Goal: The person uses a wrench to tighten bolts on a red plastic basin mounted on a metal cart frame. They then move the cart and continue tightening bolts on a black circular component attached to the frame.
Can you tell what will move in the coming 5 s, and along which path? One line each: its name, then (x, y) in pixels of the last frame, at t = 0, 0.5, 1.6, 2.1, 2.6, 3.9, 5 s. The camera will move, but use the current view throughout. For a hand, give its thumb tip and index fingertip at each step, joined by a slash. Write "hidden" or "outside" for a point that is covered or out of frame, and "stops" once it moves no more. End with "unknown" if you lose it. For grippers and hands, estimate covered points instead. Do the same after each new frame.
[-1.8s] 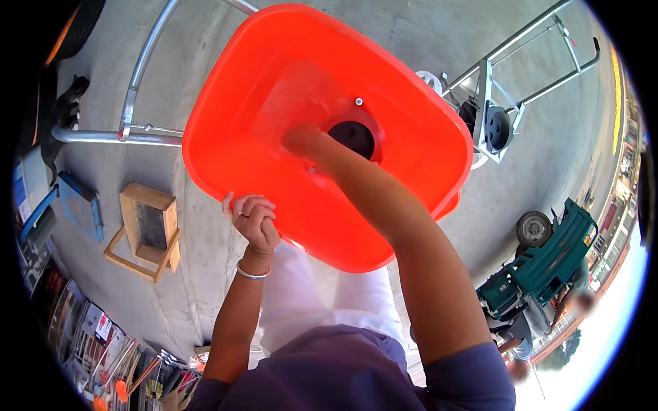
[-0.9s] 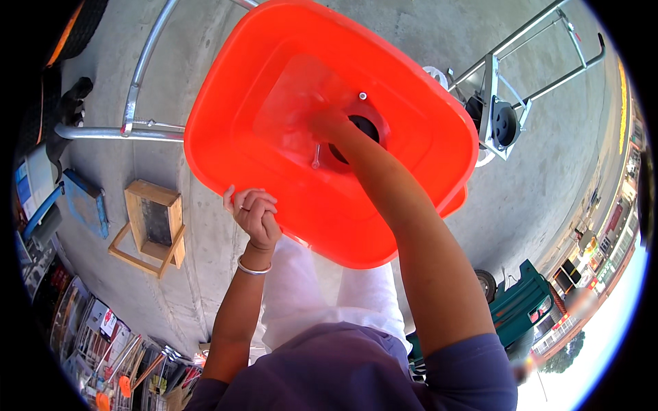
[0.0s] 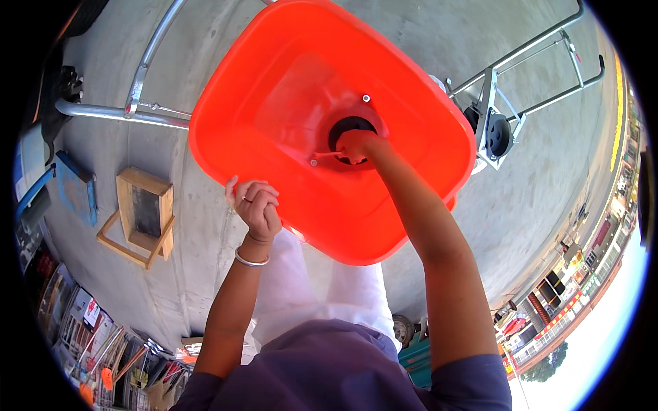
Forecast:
small silver wrench: (331, 155) hidden (309, 144) (305, 146) (311, 141) (368, 107) (315, 121)
right hand: (346, 161)/(349, 159) (301, 141)/(300, 138) (294, 128)/(295, 126) (290, 127)/(291, 126) (307, 120)/(299, 118) (365, 122)/(360, 124) (336, 119)/(329, 120)

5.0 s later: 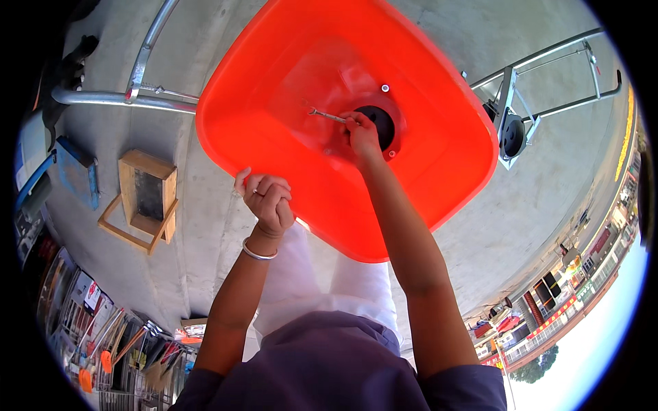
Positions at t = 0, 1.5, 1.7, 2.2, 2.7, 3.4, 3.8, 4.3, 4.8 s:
small silver wrench: (331, 117) (385, 102) (362, 91) (391, 104) (394, 98) (363, 83) (384, 103) (395, 95) (394, 95)
right hand: (353, 117)/(346, 117) (386, 111)/(383, 113) (361, 84)/(354, 84) (393, 110)/(390, 115) (400, 100)/(406, 110) (373, 81)/(362, 75) (380, 106)/(376, 105) (400, 99)/(399, 99) (396, 98)/(393, 101)

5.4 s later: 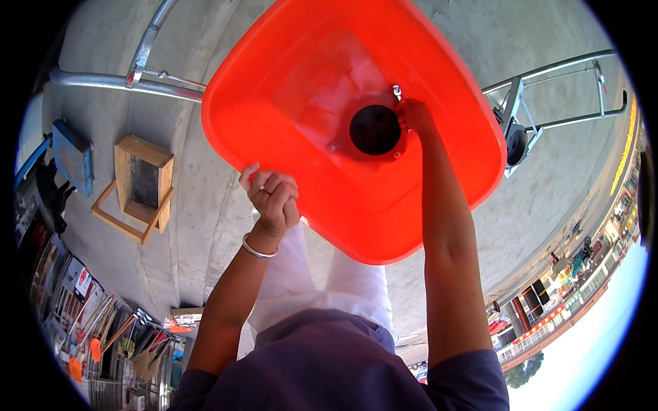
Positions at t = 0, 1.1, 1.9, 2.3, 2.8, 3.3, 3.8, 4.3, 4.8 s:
small silver wrench: (399, 99) (400, 98) (374, 87) (373, 98) (400, 94) (400, 96) (386, 107) (343, 101) (402, 94)
right hand: (402, 101)/(397, 112) (403, 99)/(402, 103) (380, 82)/(371, 77) (376, 100)/(371, 99) (403, 96)/(404, 102) (403, 98)/(399, 110) (392, 96)/(379, 105) (367, 84)/(351, 87) (406, 96)/(408, 100)

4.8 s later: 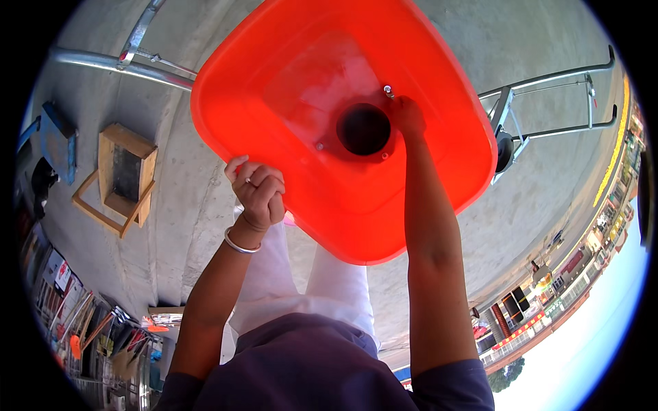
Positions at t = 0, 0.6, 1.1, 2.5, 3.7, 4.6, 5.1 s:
small silver wrench: (392, 97) (389, 98) (352, 91) (373, 101) (397, 96) (368, 84) (390, 110)
right hand: (396, 99)/(397, 103) (386, 96)/(383, 101) (369, 80)/(356, 81) (386, 82)/(372, 83) (400, 97)/(402, 102) (387, 83)/(364, 76) (388, 112)/(391, 113)

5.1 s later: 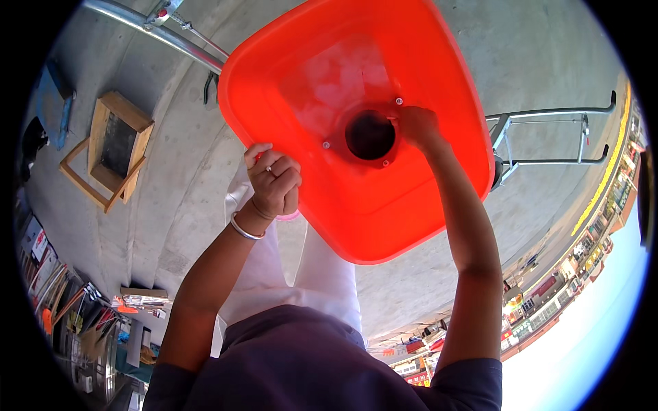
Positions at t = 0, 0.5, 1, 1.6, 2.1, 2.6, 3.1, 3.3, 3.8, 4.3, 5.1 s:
spreader cart with red plastic basin: (356, 122) (353, 126) (354, 126) (361, 126) (359, 121) (356, 119) (353, 119) (370, 126) (368, 125) (380, 125) (362, 124)
small silver wrench: (394, 118) (388, 159) (387, 159) (385, 160) (493, 171) (481, 154) (482, 159) (487, 163) (490, 172) (356, 175) (351, 161)
left hand: (293, 174)/(290, 183) (292, 173)/(289, 183) (292, 173)/(290, 184) (294, 169)/(293, 179) (370, 162)/(367, 157) (362, 149)/(360, 143) (370, 157)/(367, 150) (379, 150)/(383, 140) (224, 44)/(216, 30) (307, 147)/(324, 119) (287, 153)/(303, 141)
right hand: (392, 120)/(394, 121) (369, 123)/(368, 120) (370, 124)/(367, 118) (387, 158)/(394, 156) (476, 162)/(480, 177) (469, 153)/(471, 165) (472, 156)/(473, 167) (475, 159)/(475, 172) (484, 174)/(484, 190) (364, 174)/(361, 169) (345, 161)/(342, 159)

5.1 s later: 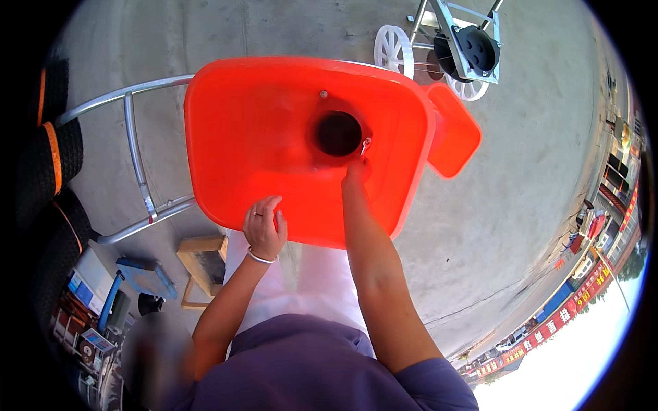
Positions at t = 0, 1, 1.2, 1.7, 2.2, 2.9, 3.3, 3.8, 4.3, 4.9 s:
small silver wrench: (364, 151) (340, 138) (366, 154) (368, 149) (361, 118) (363, 155) (368, 155) (359, 151) (355, 113) (368, 152)
right hand: (359, 156)/(356, 156) (339, 145)/(333, 142) (362, 163)/(359, 160) (364, 156)/(358, 159) (365, 114)/(360, 109) (357, 167)/(354, 160) (362, 168)/(358, 163) (349, 152)/(346, 153) (359, 112)/(356, 107) (357, 161)/(353, 161)

